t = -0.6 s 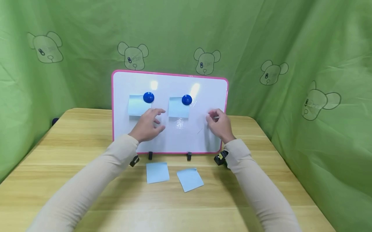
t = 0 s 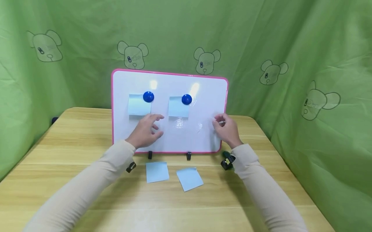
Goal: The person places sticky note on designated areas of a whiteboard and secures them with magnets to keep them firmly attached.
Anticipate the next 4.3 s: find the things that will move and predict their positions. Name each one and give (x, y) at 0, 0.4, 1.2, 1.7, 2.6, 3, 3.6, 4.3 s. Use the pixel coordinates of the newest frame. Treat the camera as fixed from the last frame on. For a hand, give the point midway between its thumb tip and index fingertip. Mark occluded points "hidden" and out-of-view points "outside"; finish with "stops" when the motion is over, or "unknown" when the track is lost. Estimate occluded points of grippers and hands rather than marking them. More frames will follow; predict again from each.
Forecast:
left hand: (173, 125) (172, 129) (170, 140) (170, 145) (168, 156) (167, 161) (165, 171) (165, 163)
right hand: (222, 120) (226, 124) (232, 130) (235, 135) (235, 144) (234, 148) stops

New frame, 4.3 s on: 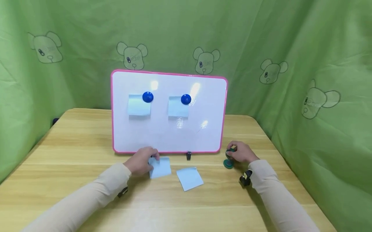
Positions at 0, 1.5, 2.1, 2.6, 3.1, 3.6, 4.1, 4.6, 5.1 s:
light blue sticky note: (160, 168) (175, 143) (180, 136) (185, 131) (188, 129) (192, 126) (195, 125) (196, 122) (199, 119)
round green magnet: (230, 153) (230, 139) (230, 134) (229, 130) (228, 127) (227, 125) (227, 123) (227, 121) (224, 120)
left hand: (165, 163) (181, 141) (187, 134) (191, 129) (194, 128) (197, 126) (199, 124) (201, 122) (204, 119)
right hand: (236, 150) (237, 139) (239, 133) (239, 130) (237, 128) (236, 125) (235, 124) (236, 122) (234, 120)

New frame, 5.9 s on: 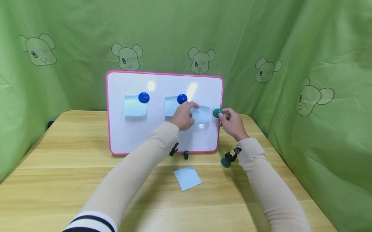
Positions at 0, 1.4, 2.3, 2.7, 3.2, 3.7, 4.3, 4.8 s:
round green magnet: (218, 113) (213, 103) stops
left hand: (205, 114) (208, 108) (209, 108) (209, 109) (210, 110) (209, 113) (204, 121) (203, 132)
right hand: (228, 113) (224, 103) (224, 103) (225, 104) (225, 106) (225, 108) (227, 114) (228, 121)

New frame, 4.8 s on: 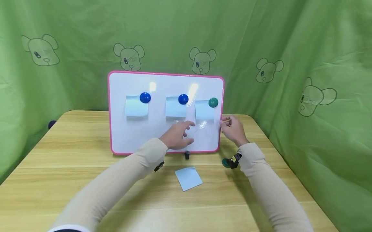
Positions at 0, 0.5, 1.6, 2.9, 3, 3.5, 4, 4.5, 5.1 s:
light blue sticky note: (188, 179) (188, 179) (188, 179) (190, 179) (190, 178) (189, 176) (187, 170) (184, 165) (182, 162)
round green magnet: (227, 162) (227, 162) (227, 162) (226, 163) (226, 163) (226, 160) (226, 158) (224, 154) (223, 150)
left hand: (204, 133) (202, 145) (199, 165) (195, 173) (194, 173) (192, 169) (191, 165) (188, 161) (186, 159)
right hand: (230, 121) (231, 129) (230, 148) (231, 159) (231, 159) (231, 157) (233, 156) (231, 151) (230, 148)

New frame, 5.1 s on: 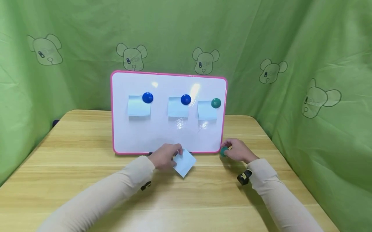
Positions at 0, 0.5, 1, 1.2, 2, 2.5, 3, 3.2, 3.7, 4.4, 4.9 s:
light blue sticky note: (184, 163) (179, 158) (173, 151) (172, 149) (165, 145) (159, 141) (153, 139) (152, 138) (149, 138) (146, 138) (145, 137)
round green magnet: (225, 151) (219, 148) (215, 144) (213, 143) (205, 139) (197, 137) (190, 136) (187, 135) (182, 134) (174, 133) (166, 131)
left hand: (188, 160) (182, 155) (177, 149) (176, 148) (169, 145) (164, 142) (158, 139) (156, 139) (154, 138) (150, 138) (149, 138)
right hand: (232, 149) (227, 146) (223, 141) (221, 141) (213, 137) (205, 135) (199, 134) (198, 134) (193, 133) (185, 132) (178, 130)

